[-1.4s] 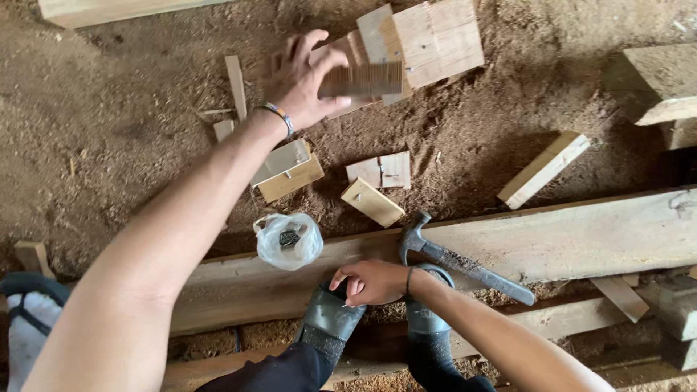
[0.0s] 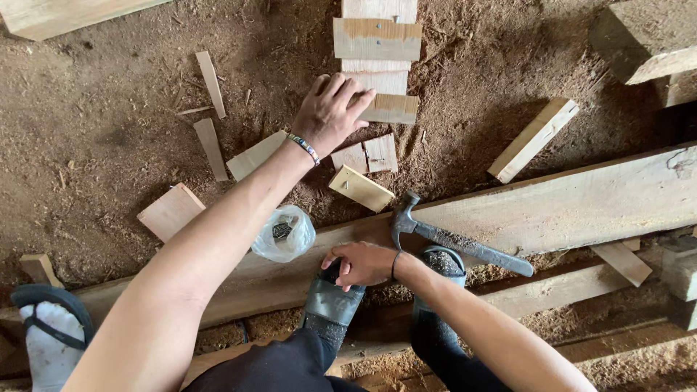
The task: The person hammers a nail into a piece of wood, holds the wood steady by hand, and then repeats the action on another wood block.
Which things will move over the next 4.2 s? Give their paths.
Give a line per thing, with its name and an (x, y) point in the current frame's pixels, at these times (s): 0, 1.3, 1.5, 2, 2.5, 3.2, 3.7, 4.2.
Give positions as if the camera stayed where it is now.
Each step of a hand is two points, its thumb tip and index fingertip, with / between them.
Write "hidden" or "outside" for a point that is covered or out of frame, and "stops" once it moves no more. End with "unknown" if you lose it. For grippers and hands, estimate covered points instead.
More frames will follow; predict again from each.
claw hammer: (455, 242) (455, 242) (455, 242) (455, 242) (444, 243) (462, 222) (443, 239) (443, 239)
brown and grey wooden slat: (381, 108) (366, 104) (365, 105) (373, 99) (374, 97) (364, 96) stops
yellow wood block with a knot: (362, 188) (362, 188) (362, 188) (362, 188) (362, 188) (362, 188) (355, 199) (335, 125)
left hand: (364, 127)/(370, 88) (368, 103)/(361, 97) (370, 103)/(360, 99) (369, 102)/(358, 99) (368, 101)/(357, 99) (343, 149)/(337, 151) (339, 192)/(335, 188) (313, 125)/(303, 122)
right hand: (340, 285)/(326, 268) (375, 90)/(376, 86) (371, 92)/(374, 93) (415, 189)/(413, 169) (474, 268)/(471, 237) (481, 236)/(491, 218) (377, 224)/(374, 204) (347, 143)/(347, 129)

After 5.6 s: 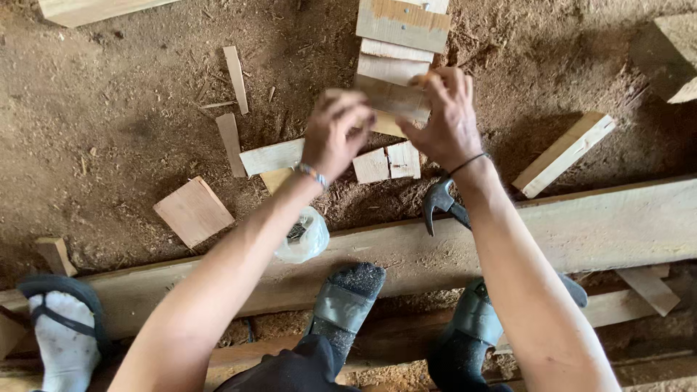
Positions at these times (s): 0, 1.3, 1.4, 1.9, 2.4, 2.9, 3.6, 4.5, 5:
claw hammer: (466, 218) (466, 218) (466, 218) (466, 218) (475, 235) (439, 217) stops
brown and grey wooden slat: (392, 98) (382, 98) (379, 100) (381, 98) (386, 98) (391, 95) (382, 96) (372, 92) (385, 97)
small steel nail: hidden (385, 91) (381, 94) (381, 94) (382, 94) (381, 113) (379, 113) (406, 105) (422, 100)
left hand: (374, 119)/(367, 116) (382, 94)/(375, 94) (382, 95)/(376, 93) (382, 97)/(375, 93) (382, 98)/(371, 95) (383, 112)/(373, 109) (383, 108)/(374, 96) (355, 72)/(345, 48) (353, 79)/(351, 60)
right hand: (409, 112)/(418, 87) (393, 100)/(394, 94) (387, 89)/(389, 88) (384, 92)/(387, 87) (492, 270)/(508, 233) (429, 165)/(438, 150) (378, 114)/(385, 111) (384, 110)/(387, 112) (429, 99)/(431, 101)

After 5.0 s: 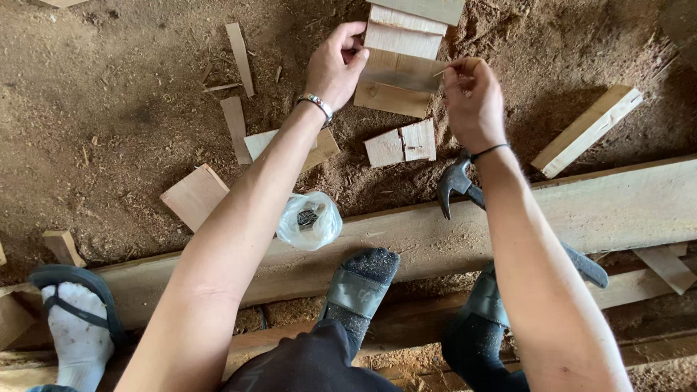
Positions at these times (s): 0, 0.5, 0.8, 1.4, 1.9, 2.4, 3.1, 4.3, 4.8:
brown and grey wooden slat: (402, 71) (404, 71) (399, 64) (404, 39) (400, 45) (396, 44) (400, 59) (416, 62) (411, 62)
pale whitish wood block: (265, 143) (265, 143) (296, 134) (391, 61) (395, 71) (393, 72) (401, 80) (401, 80) hidden
small steel nail: (440, 73) (440, 69) (436, 58) (448, 28) (430, 57) (426, 58) (429, 61) (432, 64) (418, 51)
left hand: (365, 53)/(362, 32) (347, 95)/(343, 62) (300, 151)/(294, 111) (381, 86)/(355, 7) (380, 86)/outside (376, 57)/(363, 6) (343, 104)/(336, 80) (393, 74)/(415, 50) (402, 73)/(413, 46)
right hand: (448, 71)/(450, 74) (449, 69)/(447, 70) (446, 57)/(440, 62) (457, 31)/(450, 36) (438, 56)/(437, 60) (436, 58)/(438, 62) (441, 59)/(441, 62) (442, 61)/(448, 65) (431, 49)/(437, 48)

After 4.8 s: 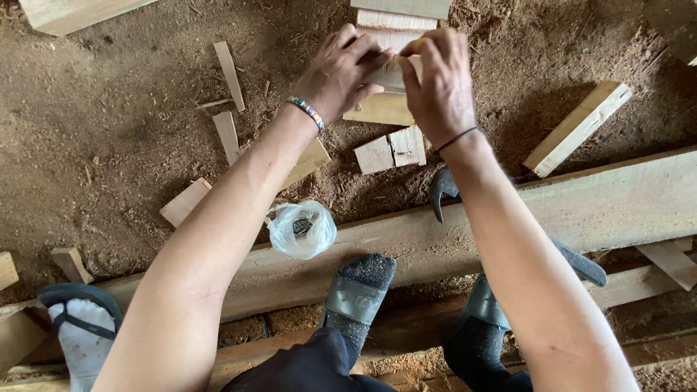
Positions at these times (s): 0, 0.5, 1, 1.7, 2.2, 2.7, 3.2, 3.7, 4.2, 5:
claw hammer: (449, 185) (449, 185) (449, 185) (491, 216) (466, 243) (479, 112) (421, 152) (424, 143) (427, 135) (414, 144)
left hand: (380, 83)/(389, 56) (388, 87)/(389, 52) (388, 73)/(385, 59) (385, 72)/(372, 73) (382, 69)/(370, 70) (389, 70)/(377, 70) (392, 74)/(377, 72) (391, 75)/(376, 74) (391, 77)/(379, 69) (382, 94)/(384, 61)
right hand: (405, 59)/(411, 57) (394, 62)/(403, 61) (396, 61)/(404, 67) (487, 224)/(509, 194) (467, 250)/(458, 241) (487, 117)/(470, 94) (431, 164)/(446, 126) (437, 161)/(452, 124) (435, 161)/(452, 125) (425, 162)/(437, 128)

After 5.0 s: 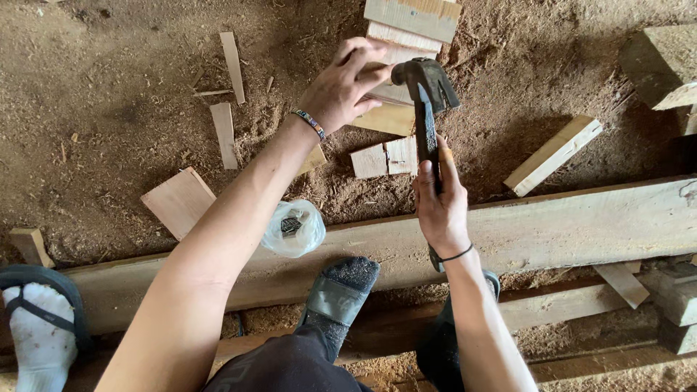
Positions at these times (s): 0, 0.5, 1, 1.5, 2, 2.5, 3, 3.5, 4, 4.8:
claw hammer: (428, 147) (430, 147) (429, 147) (428, 146) (428, 147) (453, 136) (447, 138) (471, 138) (467, 142) (440, 163)
brown and grey wooden slat: (390, 86) (388, 85) (387, 85) (386, 83) (386, 84) (399, 83) (401, 84) (401, 84) (405, 85) (395, 86)
left hand: (380, 101)/(388, 71) (377, 103)/(388, 65) (376, 99)/(380, 66) (387, 70)/(379, 65) (388, 73)/(379, 57) (383, 74)/(383, 58) (384, 75)/(383, 60) (382, 75)/(383, 61) (387, 75)/(388, 61) (389, 75)/(389, 63)
right hand: (425, 167)/(436, 137) (426, 168)/(438, 138) (425, 166)/(436, 135) (425, 167)/(437, 136) (426, 166)/(441, 133) (445, 167)/(463, 133) (439, 171)/(454, 138) (449, 180)/(470, 148) (447, 185)/(468, 150) (428, 172)/(448, 141)

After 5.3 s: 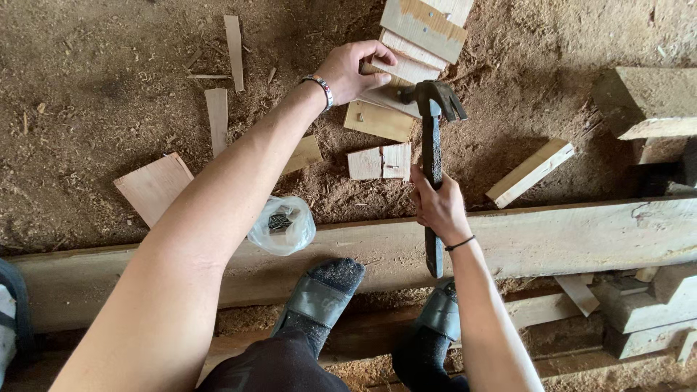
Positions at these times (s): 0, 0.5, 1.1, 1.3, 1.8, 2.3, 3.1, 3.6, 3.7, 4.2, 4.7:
claw hammer: (432, 163) (429, 159) (425, 161) (433, 147) (420, 163) (430, 175) (432, 164) (428, 165) (428, 165) (422, 162) (418, 163)
wooden board assembly with nailed crosspiece: (423, 33) (423, 33) (423, 33) (423, 33) (423, 33) (416, 28) (410, 24) (412, 24) stops
left hand: (387, 79)/(389, 67) (388, 77)/(390, 67) (388, 79)/(387, 67) (387, 81)/(388, 67) (388, 74)/(388, 61) (373, 30)/(352, 20) (382, 10)/(367, 24) (383, 9)/(374, 19) (383, 12)/(375, 21) (389, 12)/(369, 1) (390, 12)/outside
right hand: (414, 169)/(414, 185) (439, 151)/(421, 181) (433, 153)/(413, 168) (444, 143)/(422, 161) (430, 165)/(412, 188) (445, 173)/(417, 190) (444, 167)/(419, 188) (441, 165)/(418, 188) (440, 164)/(418, 188) (433, 159)/(413, 183) (428, 155)/(411, 183)

